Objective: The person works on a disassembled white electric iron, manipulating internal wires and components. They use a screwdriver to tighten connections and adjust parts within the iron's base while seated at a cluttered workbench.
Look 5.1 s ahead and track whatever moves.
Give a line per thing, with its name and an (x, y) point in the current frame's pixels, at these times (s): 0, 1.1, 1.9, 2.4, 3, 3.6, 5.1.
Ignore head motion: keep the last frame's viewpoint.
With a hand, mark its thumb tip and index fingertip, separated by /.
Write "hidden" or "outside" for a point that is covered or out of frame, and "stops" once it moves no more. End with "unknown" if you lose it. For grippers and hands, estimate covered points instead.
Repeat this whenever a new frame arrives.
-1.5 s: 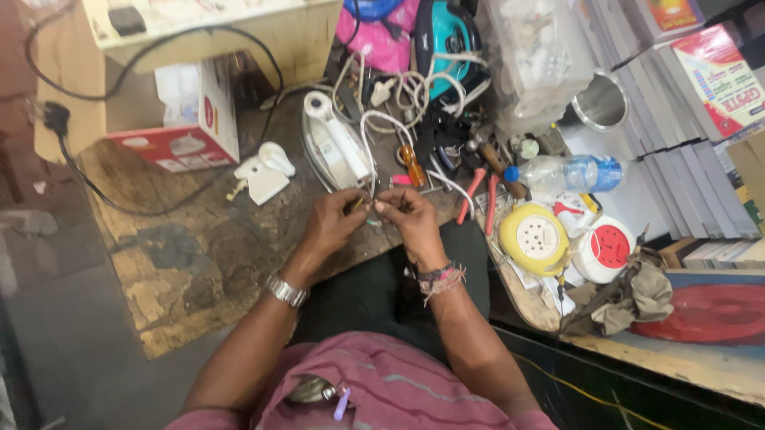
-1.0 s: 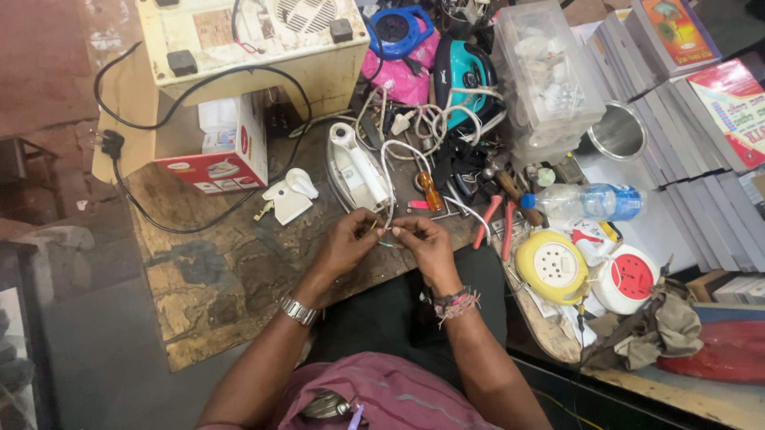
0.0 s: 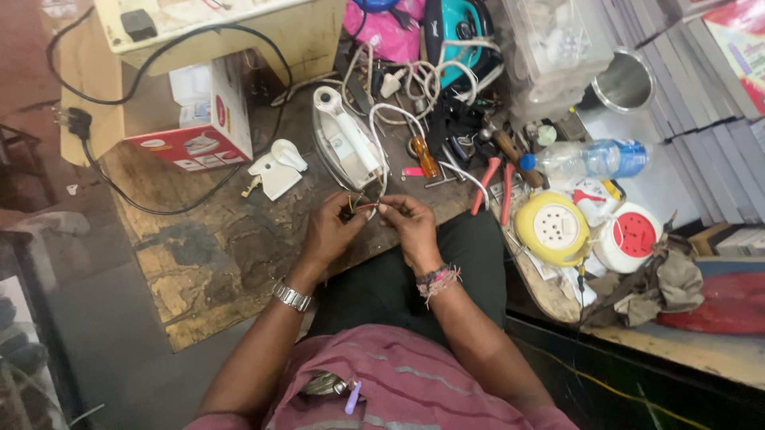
white electric iron: (347, 141) (347, 141) (348, 133) (346, 131) (345, 132) (355, 142) (348, 97)
white power cord with stripped wire ends: (384, 189) (379, 204) (376, 203) (376, 202) (375, 206) (373, 202) (361, 168)
left hand: (366, 210)/(363, 201) (369, 193)/(368, 182) (368, 192)/(367, 183) (371, 192)/(367, 182) (362, 193)/(360, 185) (365, 205)/(366, 189) (349, 136)/(350, 125)
right hand: (384, 208)/(381, 200) (388, 169)/(397, 156) (385, 170)/(392, 158) (383, 169)/(383, 155) (375, 167)/(383, 165) (373, 137)/(387, 142) (378, 128)/(358, 78)

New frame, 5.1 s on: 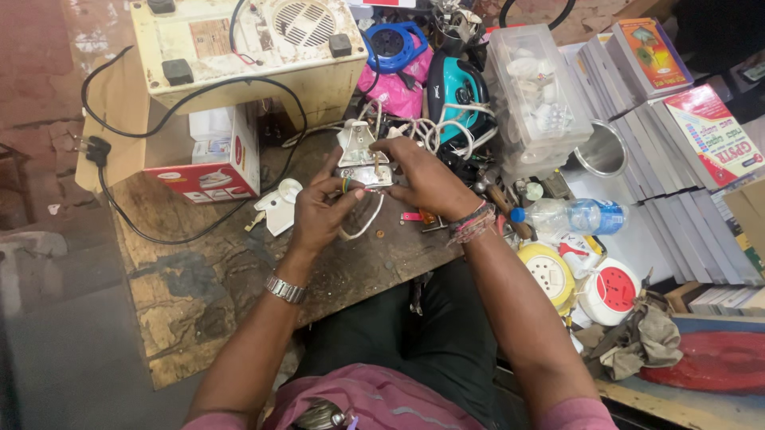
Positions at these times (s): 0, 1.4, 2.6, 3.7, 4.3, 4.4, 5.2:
white electric iron: (362, 160) (367, 165) (365, 170) (373, 164) stops
orange-handled screwdriver: (428, 219) (428, 219) (428, 219) (428, 219) (440, 172) (462, 160) (456, 198)
white power cord with stripped wire ends: (368, 225) (364, 214) stops
left hand: (359, 194)/(360, 184) (355, 159)/(355, 146) (354, 159)/(355, 151) (362, 157)/(361, 148) (369, 154)/(367, 146) (367, 153)/(365, 146) (365, 151)/(359, 149)
right hand: (389, 190)/(374, 146) (388, 195)/(372, 148) (389, 202)/(366, 156) (450, 206)/(453, 191) (454, 186)/(456, 169) (470, 171)/(485, 156) (466, 193)/(498, 169)

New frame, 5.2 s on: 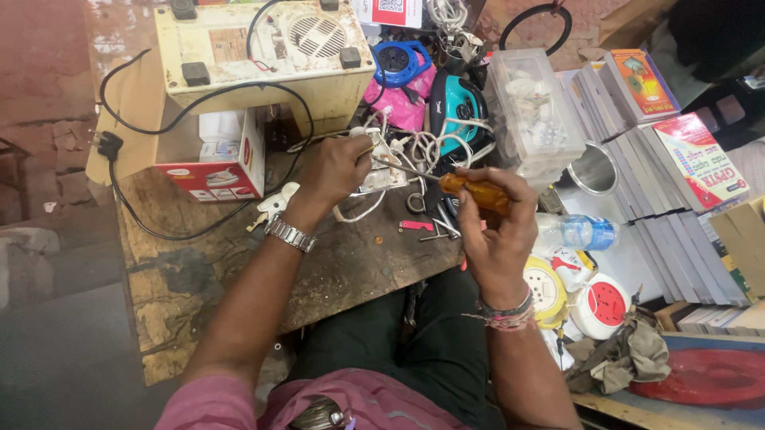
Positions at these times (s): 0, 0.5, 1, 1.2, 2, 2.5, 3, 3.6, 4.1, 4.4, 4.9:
white electric iron: (380, 167) (381, 167) (379, 168) (375, 166) (364, 165) (360, 163) (355, 162) (357, 160) stops
orange-handled screwdriver: (454, 185) (444, 185) (438, 191) (441, 190) (429, 192) (418, 182) (385, 154) (402, 135) (402, 142) (416, 142) (411, 147)
white power cord with stripped wire ends: (366, 213) (365, 213) (363, 214) (361, 213) (356, 210) (350, 209) stops
left hand: (368, 155)/(363, 154) (369, 153)/(364, 151) (367, 156)/(363, 153) (364, 154)/(361, 151) (354, 150)/(349, 147) (349, 151)/(345, 145) (346, 152)/(348, 136) (341, 151)/(336, 144) (352, 155)/(353, 141) (350, 151)/(350, 141) (349, 145)/(348, 138)
right hand: (462, 194)/(492, 172) (450, 194)/(472, 173) (439, 201)/(460, 187) (446, 198)/(472, 185) (441, 215)/(450, 220) (432, 202)/(443, 208) (404, 177)/(404, 182) (399, 135)/(413, 111) (407, 150)/(410, 118) (423, 151)/(434, 123) (417, 156)/(429, 137)

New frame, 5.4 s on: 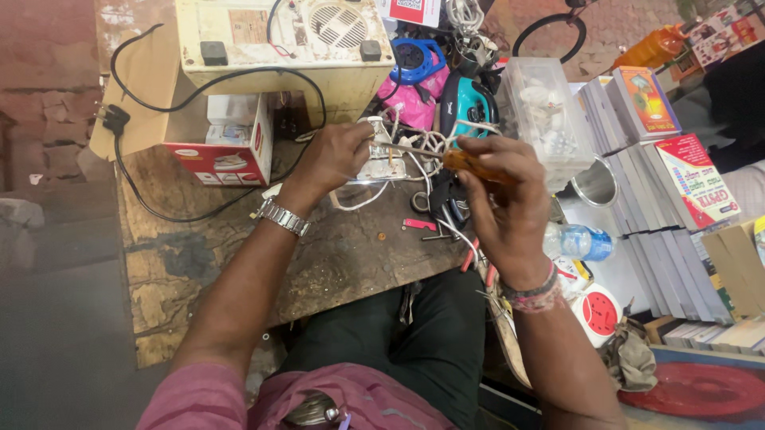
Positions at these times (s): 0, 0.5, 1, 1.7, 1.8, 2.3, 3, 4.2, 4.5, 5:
white electric iron: (379, 156) (378, 158) (381, 160) (381, 161) (381, 162) (383, 162) (381, 156) (383, 148) stops
orange-handled screwdriver: (459, 160) (469, 218) (447, 252) (426, 252) (426, 250) (418, 216) stops
left hand: (369, 144)/(368, 137) (365, 142)/(363, 134) (370, 147)/(367, 137) (367, 145)/(364, 138) (368, 145)/(364, 138) (372, 151)/(370, 138) (371, 146)/(372, 135) (378, 134)/(374, 125) (377, 124)/(368, 112) (377, 138)/(380, 133)
right hand: (460, 170)/(488, 153) (468, 228)/(491, 213) (450, 258)/(466, 252) (417, 272)/(432, 270) (416, 271)/(429, 264) (365, 238)/(360, 234) (358, 230)/(363, 219) (378, 175)/(403, 140) (380, 169)/(406, 138) (383, 170)/(409, 138)

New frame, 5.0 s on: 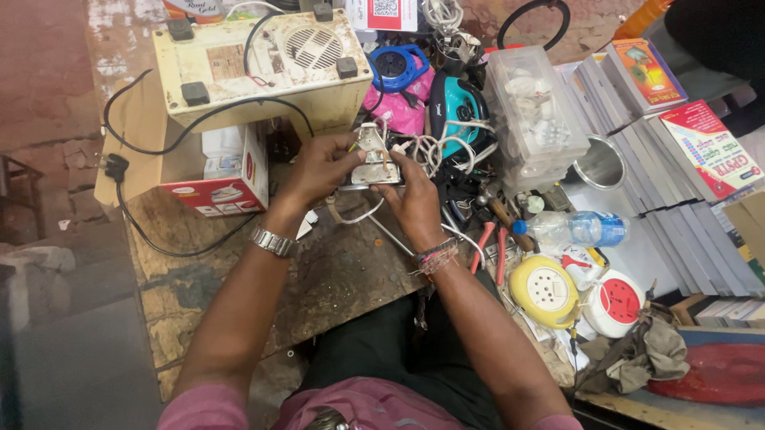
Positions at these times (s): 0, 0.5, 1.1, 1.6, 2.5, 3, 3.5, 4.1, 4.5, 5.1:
white electric iron: (373, 160) (373, 150) (377, 150) (374, 149) (382, 155) (375, 146) (365, 145) (355, 148) (352, 148) (347, 148)
white power cord with stripped wire ends: (363, 216) (369, 217) (372, 214) (371, 217) (373, 219) (374, 214) (366, 208) (357, 211) (355, 209) (351, 204)
left hand: (362, 156)/(366, 150) (357, 144)/(358, 130) (362, 142)/(365, 132) (362, 147)/(366, 137) (377, 157)/(378, 146) (369, 153)/(369, 139) (365, 140)/(359, 128) (352, 131)/(349, 121) (351, 126)/(350, 112) (341, 132)/(338, 124)
right hand: (373, 187)/(395, 152) (375, 180)/(398, 141) (369, 277)/(363, 269) (396, 166)/(396, 154) (389, 153)/(389, 144) (383, 147)/(386, 139) (377, 143)/(379, 138) (366, 141)/(370, 135) (361, 142)/(362, 131) (358, 139)/(363, 134)

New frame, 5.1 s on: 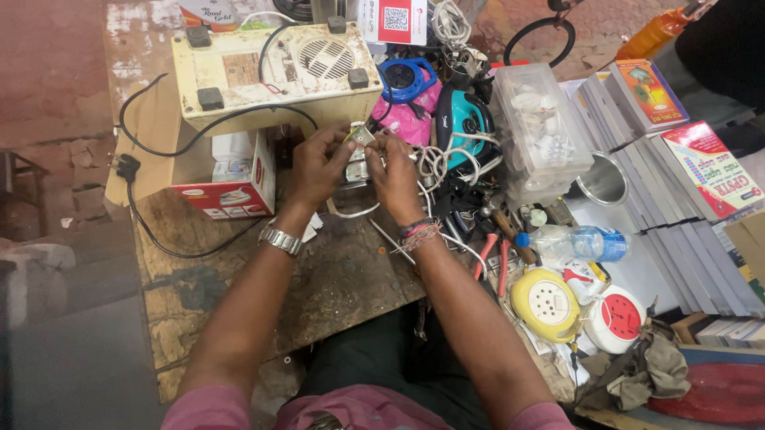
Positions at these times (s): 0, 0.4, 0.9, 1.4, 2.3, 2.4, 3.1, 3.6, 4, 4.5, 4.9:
white electric iron: (357, 159) (355, 164) (366, 162) (370, 155) (369, 160) (375, 160) (374, 165) (375, 166) stops
left hand: (353, 143)/(350, 136) (348, 140)/(349, 127) (362, 141)/(361, 119) (368, 144)/(366, 129) (367, 141)/(365, 126) (366, 140)/(364, 126) (367, 142)/(367, 131) (369, 144)/(366, 129) (369, 143)/(365, 130) (370, 148)/(362, 140) (373, 148)/(366, 145)
right hand: (369, 150)/(374, 146) (362, 157)/(366, 154) (371, 153)/(374, 147) (377, 151)/(379, 148) (381, 161)/(386, 145) (371, 181)/(382, 144) (373, 193)/(379, 156) (375, 195)/(380, 158) (376, 194)/(382, 160) (376, 197)/(381, 161) (379, 201)/(380, 161)

